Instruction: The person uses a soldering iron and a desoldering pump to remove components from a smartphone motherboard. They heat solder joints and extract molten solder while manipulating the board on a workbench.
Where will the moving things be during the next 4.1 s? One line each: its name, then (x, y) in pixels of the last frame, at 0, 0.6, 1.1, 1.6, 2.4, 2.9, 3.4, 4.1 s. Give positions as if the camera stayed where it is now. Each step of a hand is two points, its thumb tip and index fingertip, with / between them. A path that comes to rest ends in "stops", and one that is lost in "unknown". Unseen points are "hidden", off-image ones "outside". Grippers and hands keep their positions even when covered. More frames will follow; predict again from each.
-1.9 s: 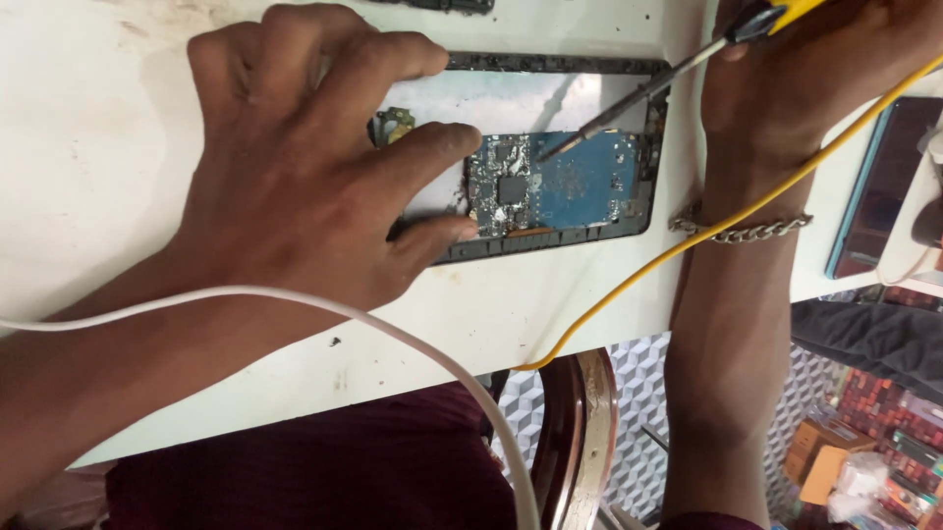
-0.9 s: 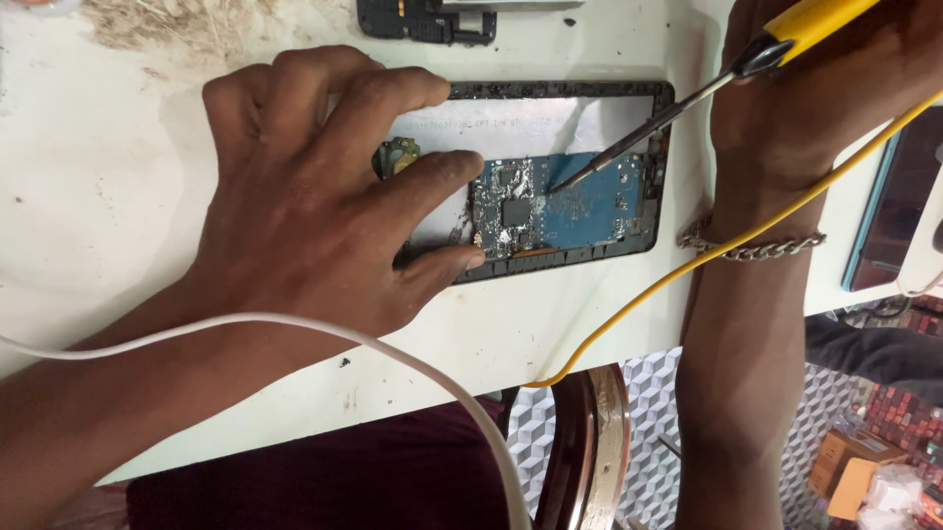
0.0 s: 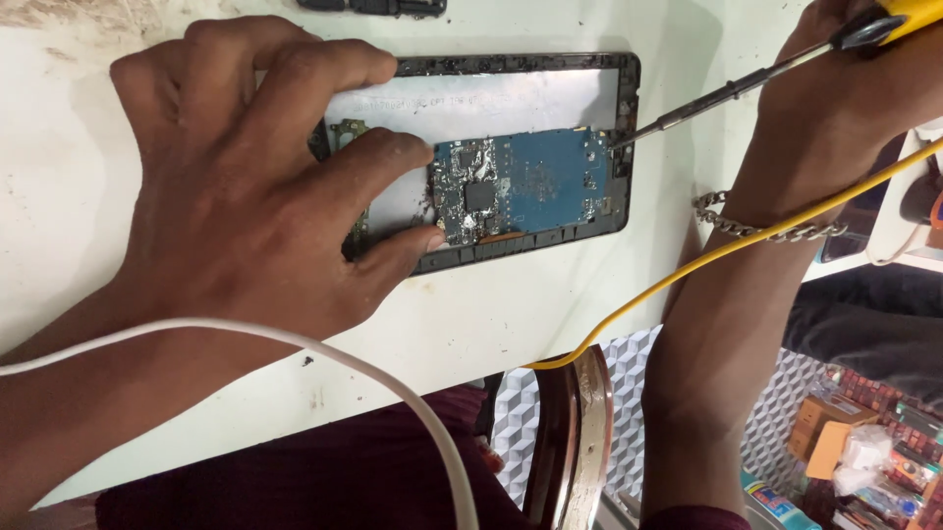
yellow soldering iron: (881, 26) (852, 31) outside outside outside outside outside hidden
left hand: (426, 255)/(402, 173) (428, 256)/(403, 175) (420, 273)/(395, 190) (413, 290)/(392, 190) (416, 287)/(397, 186) (420, 294)/(398, 192) (412, 289)/(387, 195) (409, 285)/(385, 188)
right hand: outside/(864, 25) outside/(872, 26) outside outside outside outside outside (567, 35)/(586, 9)

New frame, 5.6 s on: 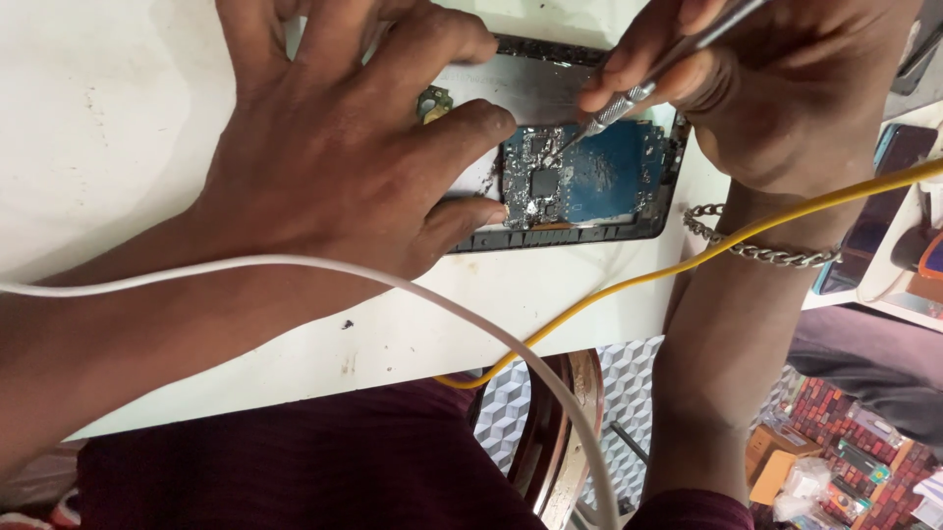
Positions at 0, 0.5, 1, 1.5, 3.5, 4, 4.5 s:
blue phone motherboard: (582, 175) (582, 175) (582, 175) (585, 176) (581, 124) (565, 106) (541, 80)
silver precision screwdriver: (670, 62) (665, 61) (665, 70) (646, 66) hidden hidden hidden
left hand: (495, 231)/(475, 145) (493, 231)/(473, 145) (493, 229)/(477, 144) (518, 242)/(499, 126) (620, 225)/(601, 215) (589, 172)/(609, 135) (578, 54)/(521, 64)
right hand: (706, 64)/(694, 62) (721, 57)/(691, 70) (732, 47)/(688, 75) (733, 39)/(676, 76) unknown

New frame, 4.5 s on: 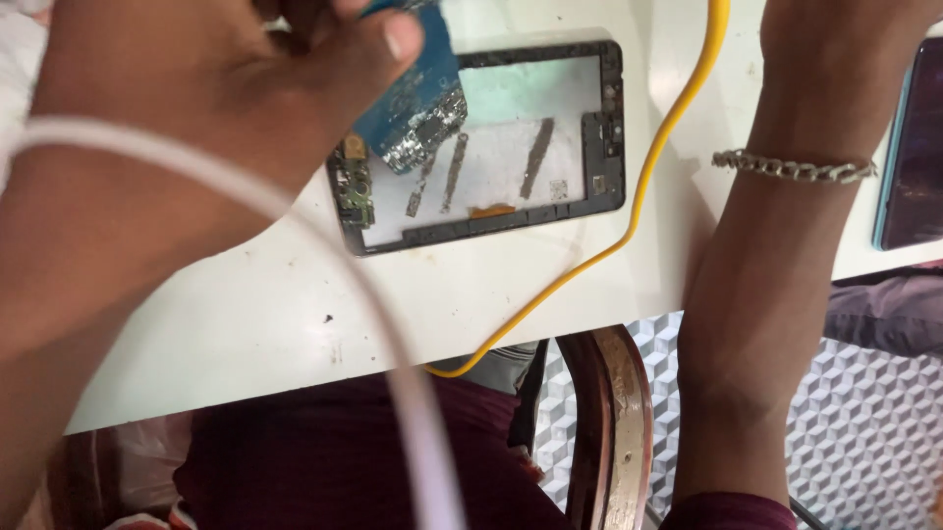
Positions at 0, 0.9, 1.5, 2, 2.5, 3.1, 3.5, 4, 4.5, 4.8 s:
blue phone motherboard: (410, 81) (343, 108) (343, 105) (343, 109) (346, 110) (332, 111) (355, 107) (361, 109) (362, 110) (374, 127)
silver precision screwdriver: hidden hidden (579, 144) (602, 190) (532, 130) (493, 133) (506, 109) (456, 89) (526, 136) (478, 88)
left hand: (389, 48)/(349, 67) (297, 67)/(267, 8) (341, 117)/(280, 16) (339, 107)/outside (342, 106)/outside (300, 97)/(281, 22) (337, 107)/(306, 20) (336, 117)/(296, 33) (328, 112)/(292, 35) (342, 111)/(313, 37)

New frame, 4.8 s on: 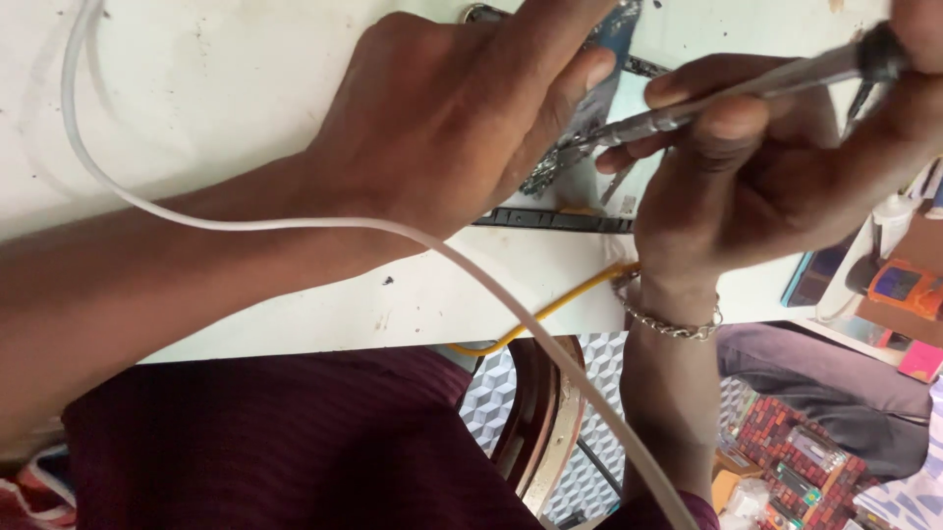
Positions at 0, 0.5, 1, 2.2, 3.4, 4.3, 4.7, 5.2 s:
blue phone motherboard: (592, 97) (611, 94) (617, 93) (561, 86) (528, 161) (560, 143) (567, 139) (575, 159)
silver precision screwdriver: (729, 99) (762, 112) (735, 136) (699, 192) (605, 198) (598, 216) (600, 213) (626, 212)
left hand: (578, 70)/outside (589, 92)/outside (580, 73)/outside (494, 35)/(501, 74) (545, 122)/(549, 90) (534, 141)/(520, 116) (545, 138)/(529, 115) (527, 198)/(556, 148)
right hand: (778, 99)/outside (751, 116)/(918, 47) (738, 114)/(873, 47) (740, 201)/(813, 216) (603, 210)/(622, 182) (589, 229)/(616, 194) (591, 226)/(618, 194) (617, 213)/(644, 182)

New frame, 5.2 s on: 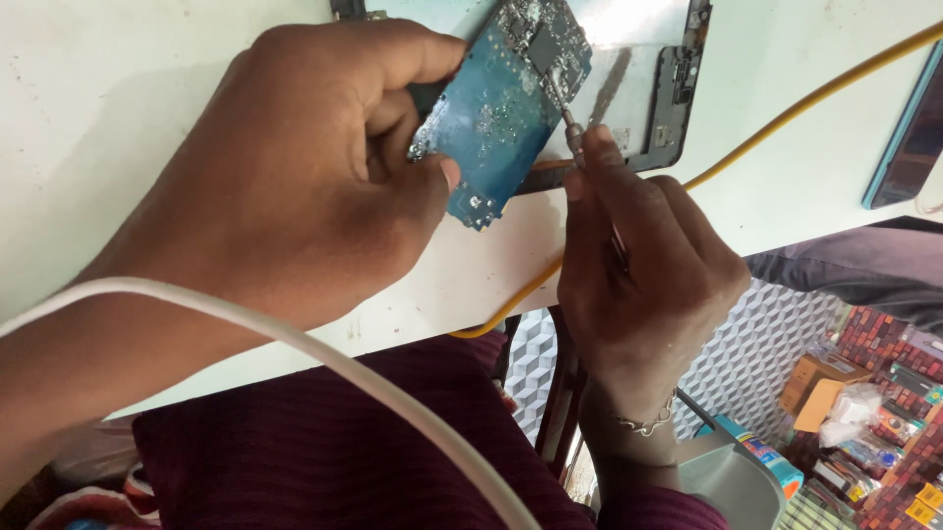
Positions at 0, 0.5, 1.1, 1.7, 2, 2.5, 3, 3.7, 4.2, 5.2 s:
blue phone motherboard: (498, 112) (520, 118) (518, 129) (512, 132) (505, 120) (498, 118) (503, 128) (493, 117) (490, 126) (463, 118)
silver precision screwdriver: (585, 165) (599, 177) (573, 155) (566, 164) (592, 182) (573, 161) (569, 163) (559, 154) (569, 140) (523, 139)
left hand: (443, 173)/(476, 101) (481, 175)/(462, 164) (535, 229)/(532, 209) (541, 242)/(512, 299) (530, 223)/(498, 289) (514, 239)/(501, 286) (525, 239)/(502, 307) (521, 227)/(523, 274) (527, 232)/(510, 296) (525, 226)/(496, 311)
right hand: (577, 168)/(598, 125) (586, 171)/(612, 131) (577, 182)/(595, 137) (570, 186)/(587, 141) (585, 191)/(604, 149) (579, 186)/(590, 134) (577, 177)/(582, 147) (572, 173)/(576, 153) (586, 160)/(583, 127) (540, 158)/(545, 136)

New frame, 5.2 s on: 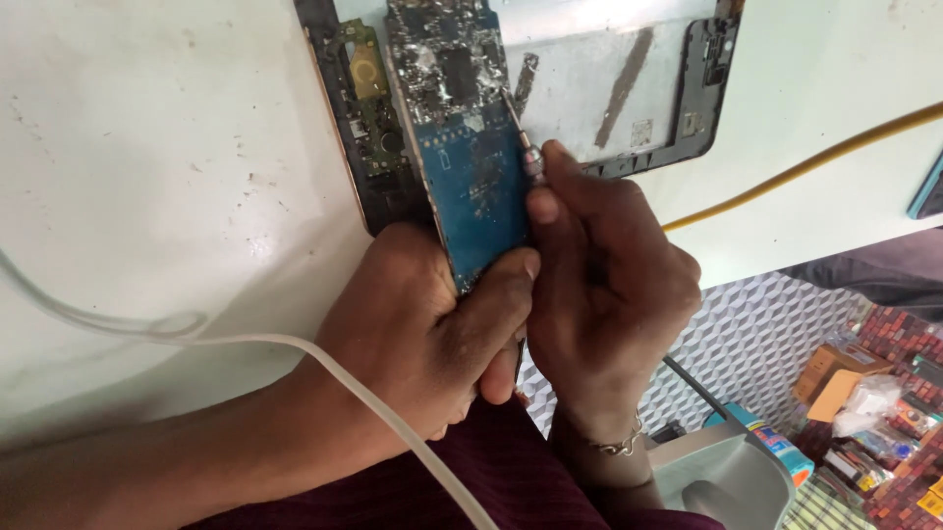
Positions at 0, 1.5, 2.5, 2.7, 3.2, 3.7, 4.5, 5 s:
blue phone motherboard: (466, 144) (492, 134) (484, 142) (476, 142) (469, 141) (469, 147) (558, 188) (583, 199)
silver precision screwdriver: (533, 165) (557, 168) (528, 164) (530, 170) (520, 141) (531, 159) (625, 220) (641, 237)
left hand: (533, 269)/(498, 363) (534, 240)/(534, 330) (528, 266)/(517, 340) (533, 284)/(529, 299) (532, 268)/(528, 335) (540, 262)/(521, 349) (576, 312)/(547, 331) (572, 308)/(533, 356)
right hand: (552, 188)/(558, 163) (561, 195)/(581, 149) (540, 190)/(543, 162) (546, 197)/(547, 174) (556, 230)/(547, 160) (550, 172)/(551, 162) (624, 229)/(656, 219) (641, 264)/(666, 241)

